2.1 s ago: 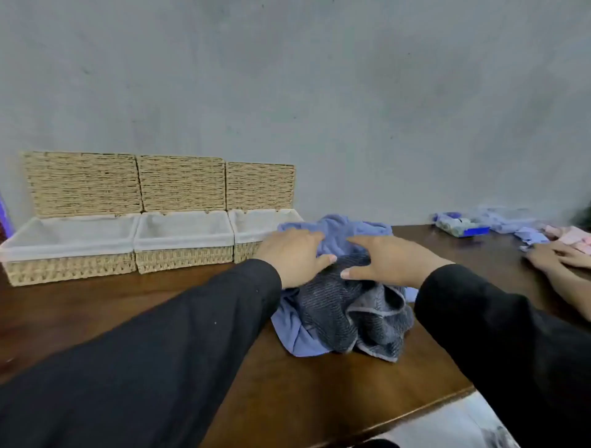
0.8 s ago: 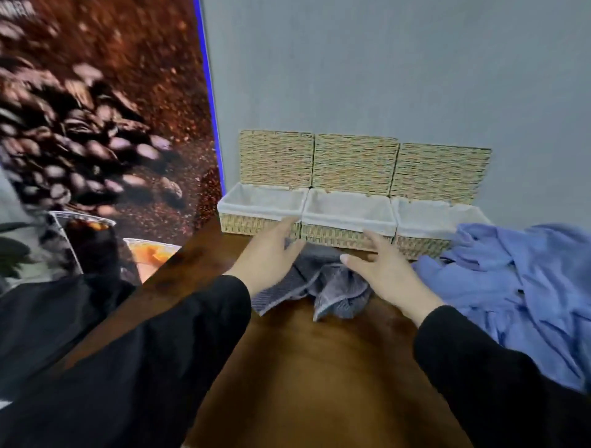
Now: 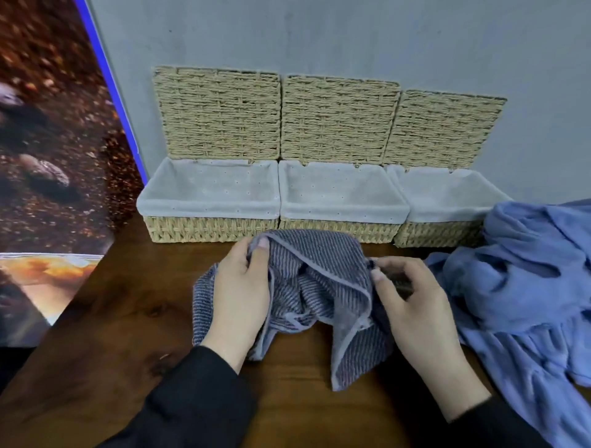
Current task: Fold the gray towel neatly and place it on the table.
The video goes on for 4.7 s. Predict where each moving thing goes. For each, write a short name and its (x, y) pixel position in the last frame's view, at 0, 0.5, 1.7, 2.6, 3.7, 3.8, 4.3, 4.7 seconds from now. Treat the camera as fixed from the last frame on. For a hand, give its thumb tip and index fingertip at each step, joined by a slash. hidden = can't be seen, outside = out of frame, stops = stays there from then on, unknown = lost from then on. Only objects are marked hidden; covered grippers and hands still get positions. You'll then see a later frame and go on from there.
gray striped towel: (309, 285) (302, 281) (356, 324) (317, 256) (309, 273) (304, 272) (310, 267) (305, 283)
left hand: (263, 238)/(275, 253) (369, 373)/(369, 307) (258, 240)/(246, 241) (178, 126)/(180, 145) (245, 257)/(253, 270) (196, 209)/(205, 233) (297, 346)/(262, 282) (204, 281)/(205, 270)
right hand: (373, 272)/(374, 266) (361, 286)/(367, 310) (525, 262)/(499, 253) (459, 145)/(451, 146) (376, 277)/(367, 273) (402, 257)/(390, 247) (306, 346)/(302, 301) (385, 273)/(377, 241)

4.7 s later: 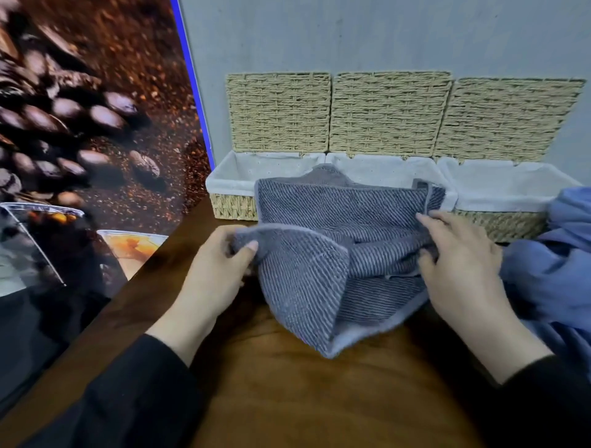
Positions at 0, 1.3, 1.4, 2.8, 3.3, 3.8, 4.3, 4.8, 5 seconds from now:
gray striped towel: (340, 254) (356, 265) (362, 268) (357, 335) (346, 307) (345, 307) (347, 291) (344, 321) (346, 339)
left hand: (252, 243)/(253, 233) (265, 264)/(253, 264) (263, 276)/(261, 274) (231, 322)/(217, 369) (295, 333)/(300, 299) (282, 235)/(281, 218) (277, 233)/(275, 209) (286, 233)/(269, 172) (283, 254)/(285, 241)
right hand: (424, 253)/(417, 221) (429, 318)/(435, 307) (453, 332)/(460, 328) (490, 433)/(497, 441) (387, 386)/(371, 323) (364, 216)/(359, 203) (330, 168)/(347, 179) (320, 216)/(306, 215) (330, 260)/(337, 256)

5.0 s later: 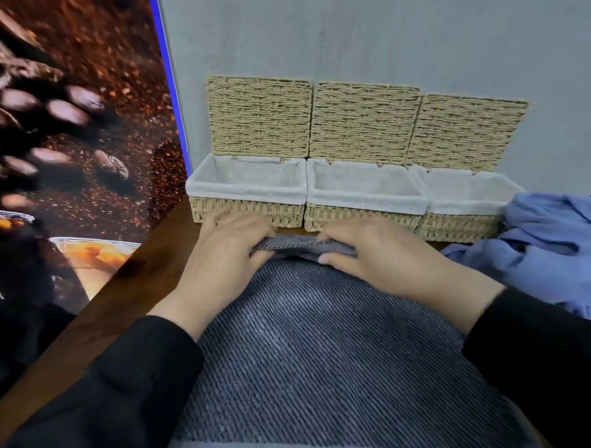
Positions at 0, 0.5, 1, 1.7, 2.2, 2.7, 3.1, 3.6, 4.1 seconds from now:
gray striped towel: (337, 337) (334, 318) (328, 313) (328, 316) (325, 319) (295, 306) (278, 299) (300, 302) (286, 297)
left hand: (271, 256)/(273, 244) (215, 235)/(227, 220) (222, 362)/(251, 336) (200, 410)/(214, 383) (296, 434)/(285, 403) (297, 429)/(317, 372) (346, 405)/(331, 401) (242, 335)/(270, 336) (150, 222)/(189, 260)
right hand: (321, 260)/(327, 256) (472, 239)/(464, 236) (453, 395)/(428, 384) (462, 446)/(459, 446) (451, 437)/(442, 431) (387, 437)/(369, 408) (399, 370)/(397, 361) (466, 324)/(475, 321) (479, 370)/(484, 373)

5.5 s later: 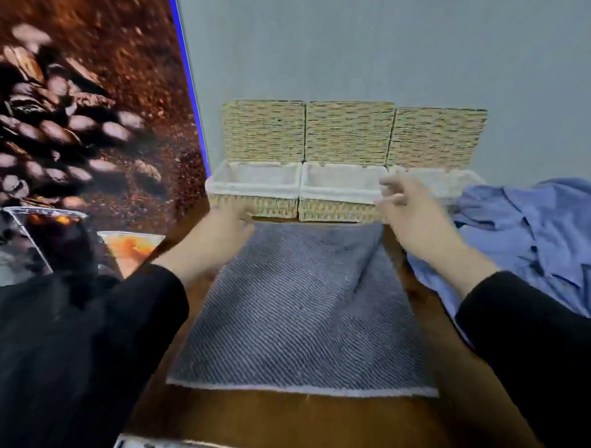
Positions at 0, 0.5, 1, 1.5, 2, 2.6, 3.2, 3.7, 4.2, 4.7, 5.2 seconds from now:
gray striped towel: (305, 305) (314, 299) (322, 312) (319, 317) (317, 314) (320, 311) (311, 314) (302, 308) (307, 303) (300, 304) (302, 300)
left hand: (251, 225)/(256, 214) (271, 280)/(269, 259) (290, 292)/(283, 267) (300, 233)/(301, 234) (314, 236)/(307, 238) (305, 241)/(296, 212) (251, 234)/(238, 226) (227, 222)/(223, 226) (252, 282)/(249, 258) (296, 348)/(297, 318) (318, 371)/(314, 330)
right hand: (374, 198)/(378, 187) (350, 304)/(349, 269) (366, 314)/(378, 320) (360, 267)/(356, 255) (351, 274)/(354, 245) (359, 271)/(365, 248) (330, 284)/(331, 250) (331, 282)/(333, 248) (323, 291)/(316, 257) (313, 358)/(311, 353) (333, 372)/(324, 355)

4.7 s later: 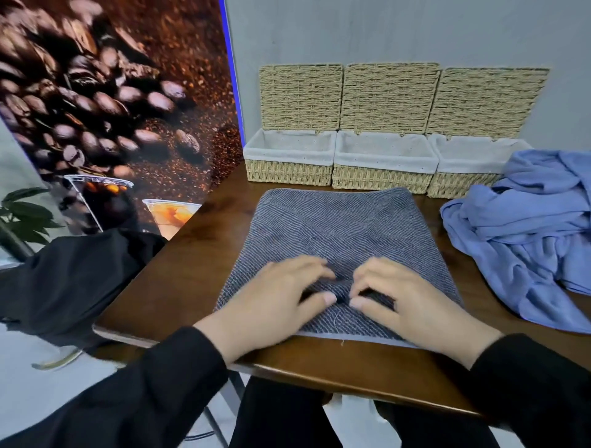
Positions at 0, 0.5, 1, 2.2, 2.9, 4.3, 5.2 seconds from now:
gray striped towel: (337, 254) (338, 253) (342, 244) (343, 269) (352, 245) (357, 253) (354, 244)
left hand: (333, 291)/(333, 269) (353, 315)/(349, 282) (276, 276)/(280, 269) (243, 237)/(251, 238) (330, 205)/(323, 187) (329, 267)/(328, 261) (321, 276)/(321, 278)
right hand: (350, 300)/(346, 299) (366, 318)/(357, 304) (395, 321)/(400, 277) (447, 262)/(435, 269) (394, 215)/(395, 199) (394, 342)/(376, 310) (395, 301)/(390, 280)

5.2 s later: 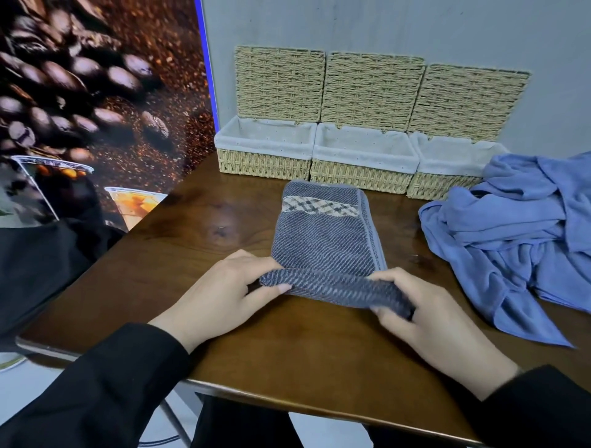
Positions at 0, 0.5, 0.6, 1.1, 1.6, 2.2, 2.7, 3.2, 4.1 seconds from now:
left hand: (290, 283)/(291, 284) (279, 269)/(277, 244) (277, 268)/(282, 247) (292, 296)/(302, 260) (293, 303)/(301, 254) (286, 251)/(287, 244) (291, 229)/(279, 238) (315, 283)/(322, 238) (291, 210)/(285, 226)
right hand: (369, 310)/(365, 288) (369, 280)/(371, 261) (375, 280)/(363, 255) (356, 316)/(341, 268) (365, 289)/(359, 268) (371, 271)/(371, 252) (345, 269)/(334, 248) (343, 285)/(334, 237) (363, 227)/(371, 217)

